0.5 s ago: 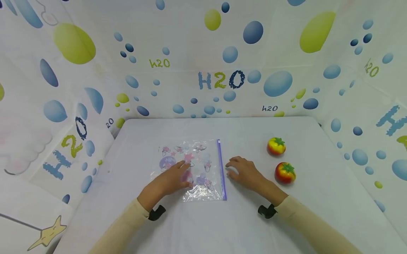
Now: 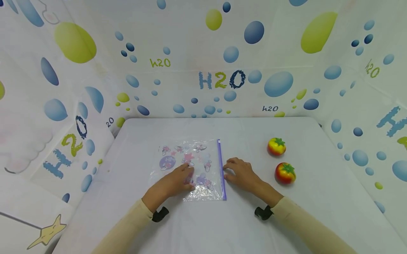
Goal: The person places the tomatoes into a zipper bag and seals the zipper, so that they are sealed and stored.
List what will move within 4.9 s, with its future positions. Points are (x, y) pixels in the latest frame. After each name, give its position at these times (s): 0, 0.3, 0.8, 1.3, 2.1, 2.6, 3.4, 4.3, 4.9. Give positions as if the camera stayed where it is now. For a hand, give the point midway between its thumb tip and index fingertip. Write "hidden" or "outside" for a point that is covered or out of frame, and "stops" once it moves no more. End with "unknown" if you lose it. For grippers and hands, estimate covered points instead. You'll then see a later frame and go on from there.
left hand: (188, 179) (188, 180) (192, 177) (200, 170) (202, 169) (201, 170) (196, 173) (189, 177) (188, 178)

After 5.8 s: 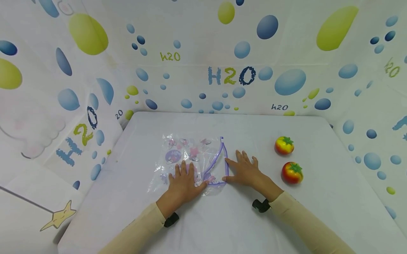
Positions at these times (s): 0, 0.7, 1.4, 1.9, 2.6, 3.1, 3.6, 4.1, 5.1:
mostly red tomato with green leaves: (292, 173) (292, 173) (292, 173) (292, 173) (292, 173) (292, 173) (289, 171) (282, 167) (250, 163)

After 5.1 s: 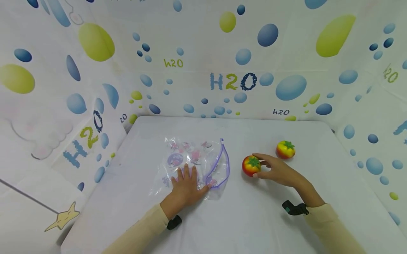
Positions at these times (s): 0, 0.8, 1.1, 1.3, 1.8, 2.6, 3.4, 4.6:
mostly red tomato with green leaves: (251, 166) (229, 164) (226, 165) (225, 165) (224, 165) (217, 162) (204, 154) (198, 153)
right hand: (248, 165) (225, 163) (221, 165) (221, 164) (222, 168) (217, 170) (211, 163) (203, 159)

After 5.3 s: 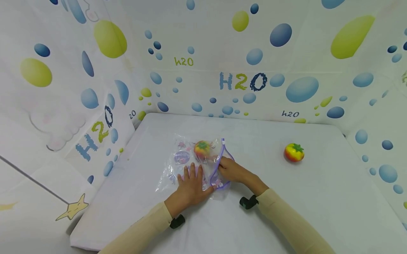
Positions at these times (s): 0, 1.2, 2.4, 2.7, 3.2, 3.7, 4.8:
yellow-topped tomato with green leaves: (294, 152) (294, 152) (293, 153) (294, 154) (293, 154) (293, 153) (273, 151)
right hand: (209, 162) (250, 148) (291, 151) (291, 153) (292, 154) (291, 154) (270, 152)

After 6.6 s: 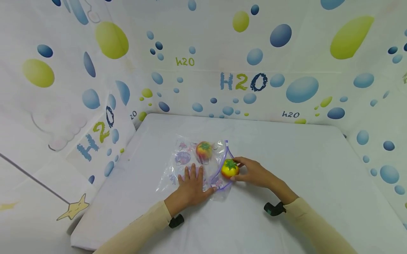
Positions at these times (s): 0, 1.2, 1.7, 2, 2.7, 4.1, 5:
yellow-topped tomato with green leaves: (230, 169) (218, 165) (213, 165) (211, 165) (212, 163) (216, 161) (216, 161)
right hand: (226, 169) (221, 172) (217, 172) (215, 174) (215, 172) (220, 190) (226, 193)

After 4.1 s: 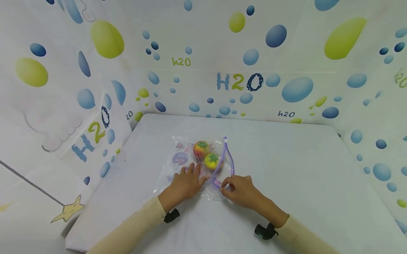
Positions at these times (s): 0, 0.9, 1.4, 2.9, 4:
clear printed zipper bag with purple seal: (196, 167) (201, 167) (202, 166) (207, 178) (214, 183)
mostly red tomato with green leaves: (201, 150) (201, 150) (201, 150) (196, 161) (200, 168)
left hand: (198, 170) (206, 142) (220, 138) (196, 137) (189, 146)
right hand: (217, 189) (223, 193) (228, 194) (248, 171) (254, 159)

